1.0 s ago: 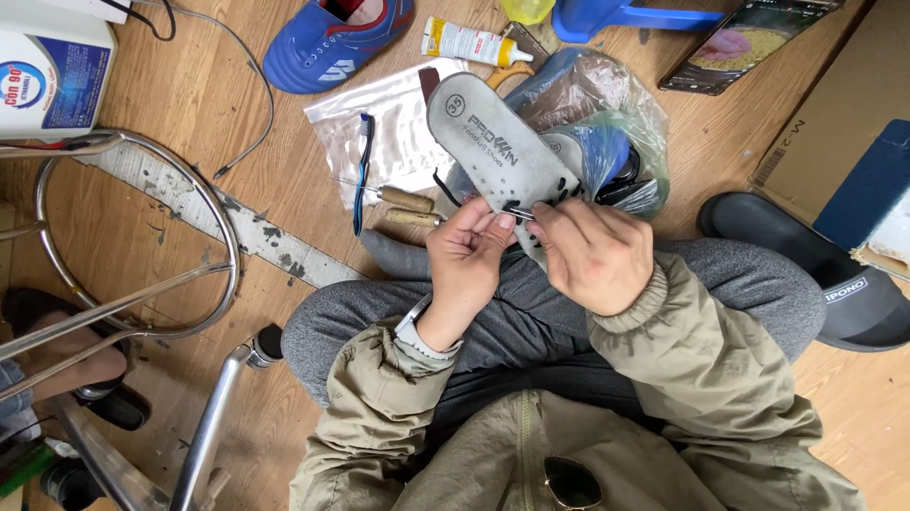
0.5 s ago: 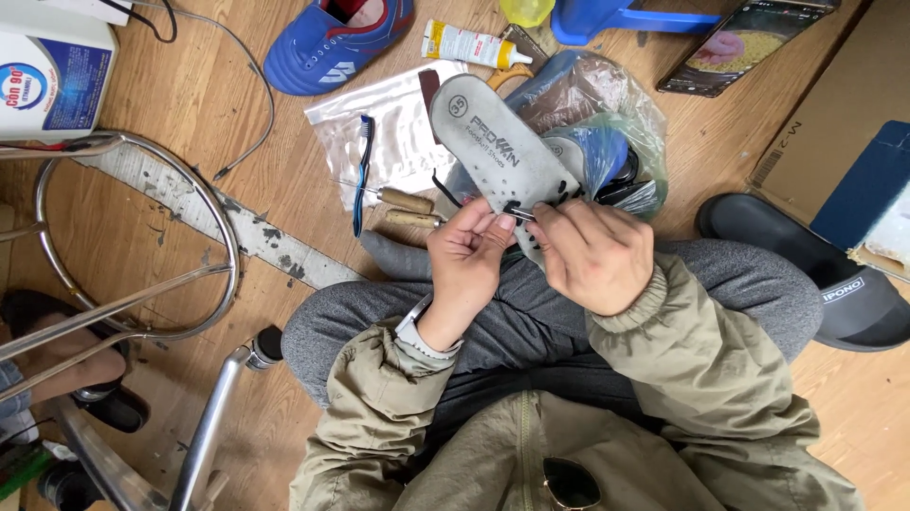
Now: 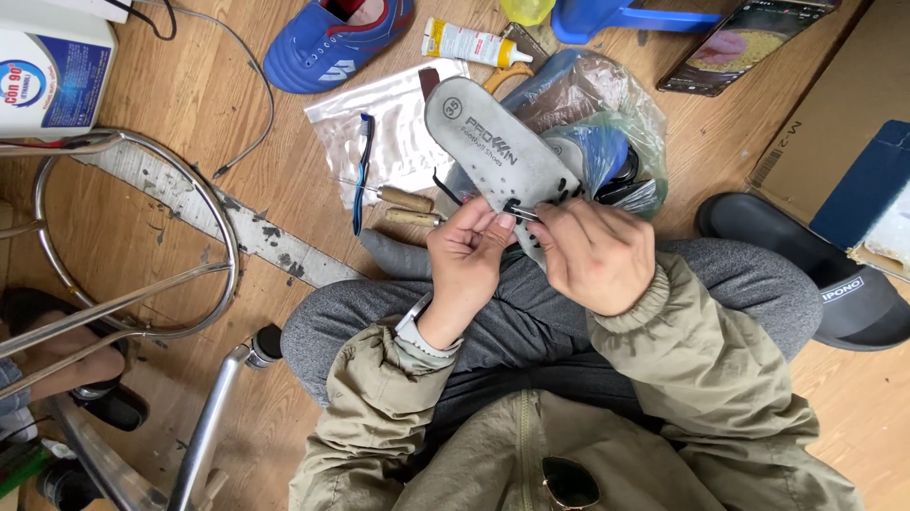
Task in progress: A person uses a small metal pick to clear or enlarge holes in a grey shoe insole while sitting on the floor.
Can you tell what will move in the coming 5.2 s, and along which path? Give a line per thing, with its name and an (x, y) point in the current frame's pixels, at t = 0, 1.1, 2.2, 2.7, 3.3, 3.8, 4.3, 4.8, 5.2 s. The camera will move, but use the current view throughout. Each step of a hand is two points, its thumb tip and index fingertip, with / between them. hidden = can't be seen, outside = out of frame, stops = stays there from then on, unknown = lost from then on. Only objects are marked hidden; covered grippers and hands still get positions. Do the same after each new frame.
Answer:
grey shoe insole: (506, 162) (518, 164) (512, 164) (513, 166) (515, 166) (516, 163) (524, 164) stops
right hand: (535, 218)/(539, 210) (538, 220)/(539, 241) (529, 215)/(533, 210) (532, 216)/(534, 214) (526, 218)/(530, 212) (522, 215)/(533, 214) (534, 219)/(535, 232) (531, 213)/(534, 245) (526, 211)/(534, 212)

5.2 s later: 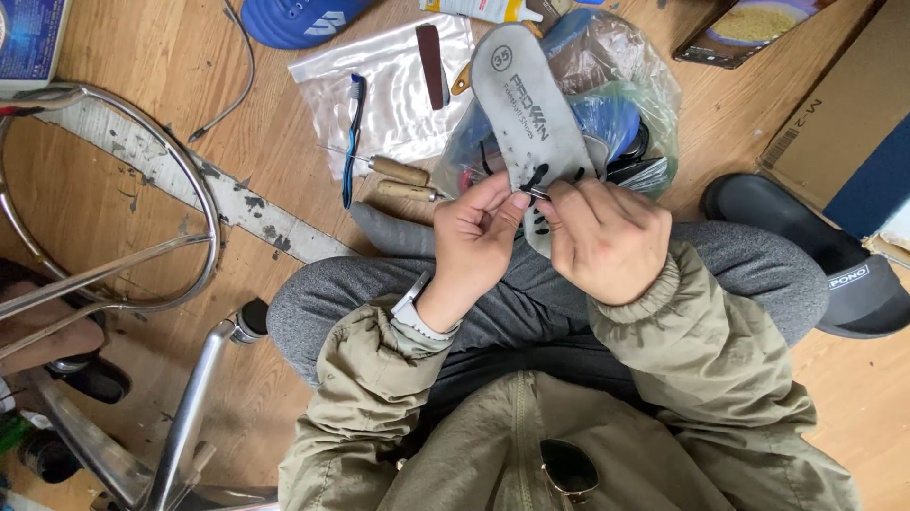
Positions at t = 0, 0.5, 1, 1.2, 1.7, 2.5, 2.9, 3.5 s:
grey shoe insole: (540, 142) (535, 141) (540, 144) (544, 143) (539, 142) (517, 143) (522, 138) (523, 140)
left hand: (525, 192)/(532, 170) (523, 195)/(530, 170) (528, 195)/(534, 169) (528, 195)/(535, 170) (526, 198)/(531, 174) (504, 190)/(507, 168) (512, 190)/(513, 166) (516, 189)/(520, 164)
right hand: (544, 195)/(551, 195) (544, 202)/(556, 197) (545, 203)/(561, 194) (546, 195)/(558, 200) (539, 196)/(558, 194) (552, 192)/(546, 173) (546, 189)/(534, 174) (544, 194)/(537, 180)

